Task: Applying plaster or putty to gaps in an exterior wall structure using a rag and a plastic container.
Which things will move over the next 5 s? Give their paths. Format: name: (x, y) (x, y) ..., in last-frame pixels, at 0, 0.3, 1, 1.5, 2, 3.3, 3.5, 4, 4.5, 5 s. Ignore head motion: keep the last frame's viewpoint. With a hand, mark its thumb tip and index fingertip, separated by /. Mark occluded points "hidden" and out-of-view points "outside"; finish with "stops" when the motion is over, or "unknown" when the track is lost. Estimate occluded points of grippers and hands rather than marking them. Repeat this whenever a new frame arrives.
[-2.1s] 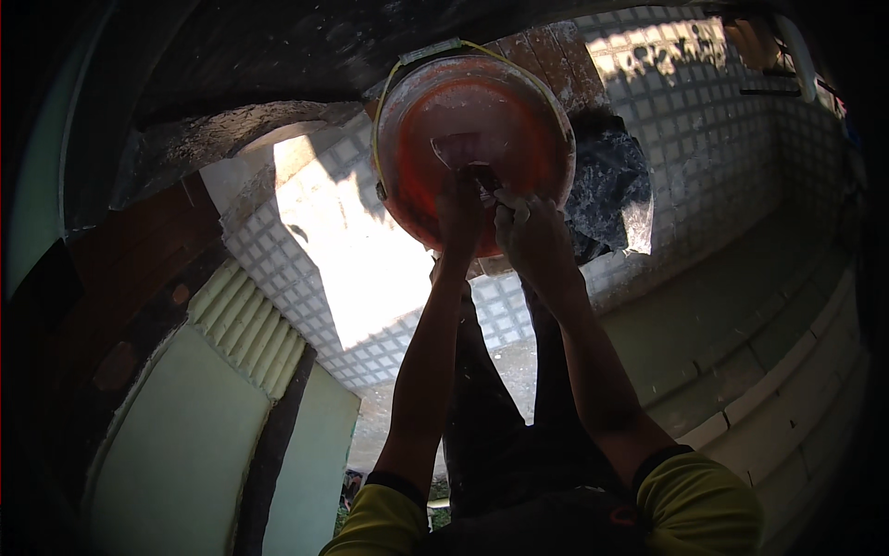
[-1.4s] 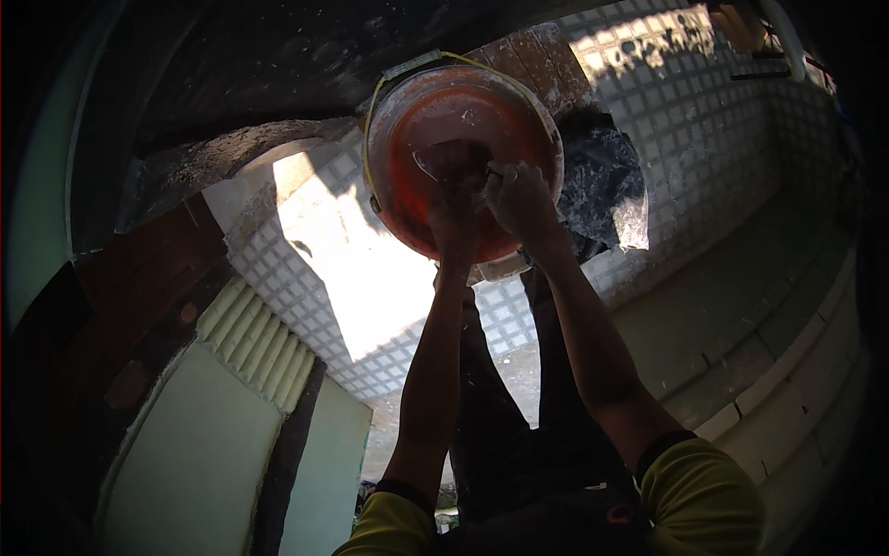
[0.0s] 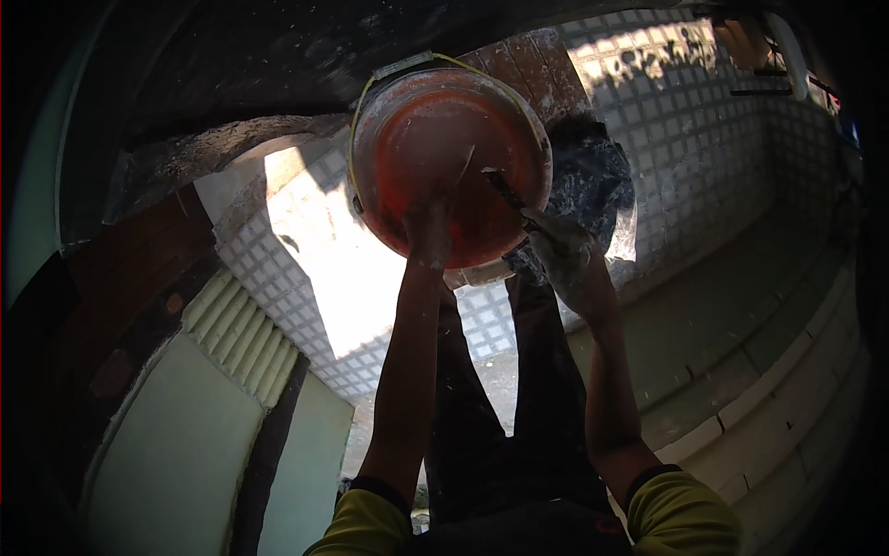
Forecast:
red plastic scraper: (457, 177) (475, 169) (439, 188) (452, 183) (447, 175) (432, 190) (444, 190) (445, 190) (460, 188) (461, 186)
metal putty knife: (514, 200) (511, 218) (481, 227) (485, 219) (485, 219) (476, 215) (484, 203) (482, 193) (478, 198) (452, 201)
left hand: (448, 203)/(439, 180) (460, 201)/(453, 182) (450, 194)/(454, 195) (443, 189)/(441, 181) (445, 187)/(449, 188) (455, 208)/(451, 193) (451, 204)/(446, 189) (450, 206)/(458, 192) (452, 210)/(455, 197) (460, 214)/(461, 208)
right hand: (539, 236)/(533, 215) (529, 247)/(529, 224) (491, 238)/(494, 230) (496, 239)/(496, 227) (501, 239)/(501, 233) (486, 229)/(492, 219) (490, 222)/(494, 208) (493, 220)/(496, 203) (480, 234)/(484, 219) (467, 226)/(470, 215)

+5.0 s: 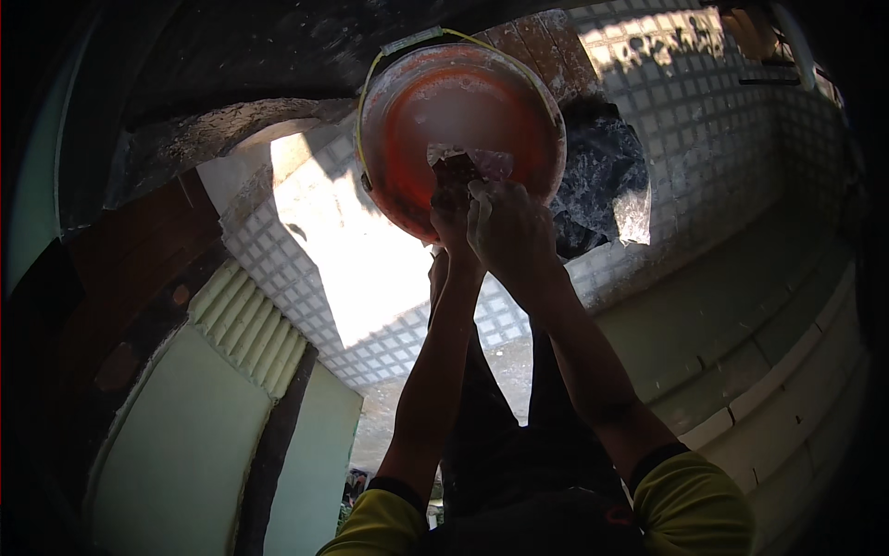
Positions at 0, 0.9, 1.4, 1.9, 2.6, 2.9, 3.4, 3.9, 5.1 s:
red plastic scraper: (471, 165) (463, 170) (450, 156) (460, 157) (456, 139) (455, 133) (478, 154) (351, 301) (467, 239)
metal putty knife: (463, 178) (466, 165) (471, 151) (475, 154) (524, 137) (598, 84) (551, 87) (533, 73) hidden
left hand: (470, 194)/(472, 188) (466, 196)/(482, 183) (457, 172)/(464, 157) (469, 165)/(477, 159) (460, 155)/(459, 135) (458, 143)/(460, 134) (472, 187)/(468, 146) (375, 306)/(349, 281) (474, 246)/(469, 216)
right hand: (478, 205)/(481, 194) (474, 178)/(481, 169) (471, 158)/(478, 156) (470, 163)/(478, 156) (540, 170)/(541, 148) (589, 110)/(593, 86) (554, 110)/(558, 103) (594, 264)/(600, 249) (523, 255)/(525, 258)

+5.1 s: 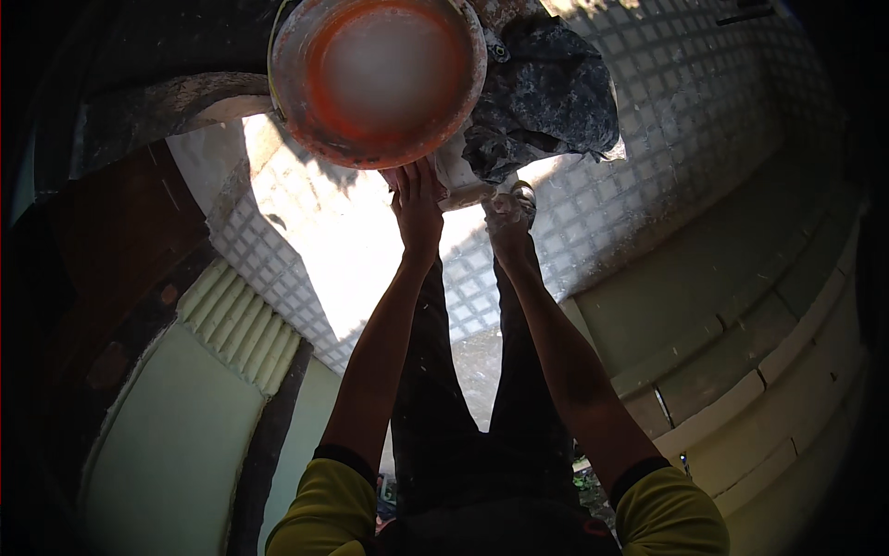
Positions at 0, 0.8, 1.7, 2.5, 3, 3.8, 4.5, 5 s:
metal putty knife: hidden hidden hidden (493, 7) outside (245, 61) (275, 69) (303, 92)
white rectangular plastic container: (468, 183) (469, 284) (340, 57) (350, 66) hidden hidden hidden hidden
left hand: (428, 193)/(414, 158) (406, 229)/(399, 207) (313, 87)/(299, 66) (272, 127)/(306, 83) unknown
right hand: (486, 197)/(492, 203) (523, 320)/(515, 330) (520, 31)/(521, 28) (510, 37)/(529, 23) (618, 65)/(598, 37) (484, 72)/(421, 41) (462, 115)/(415, 93) (450, 152)/(408, 121)

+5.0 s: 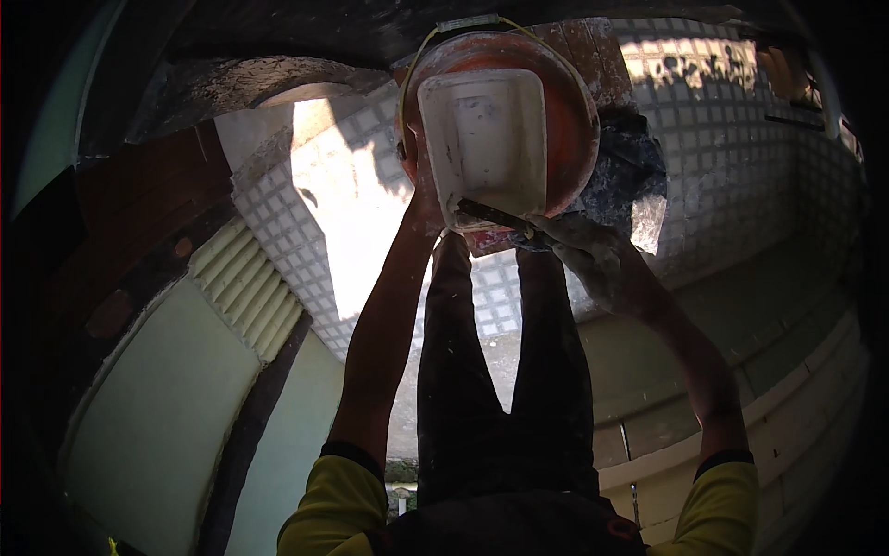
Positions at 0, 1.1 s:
metal putty knife: (514, 222) (489, 181)
right hand: (558, 256)/(539, 224) (511, 235)/(513, 214)

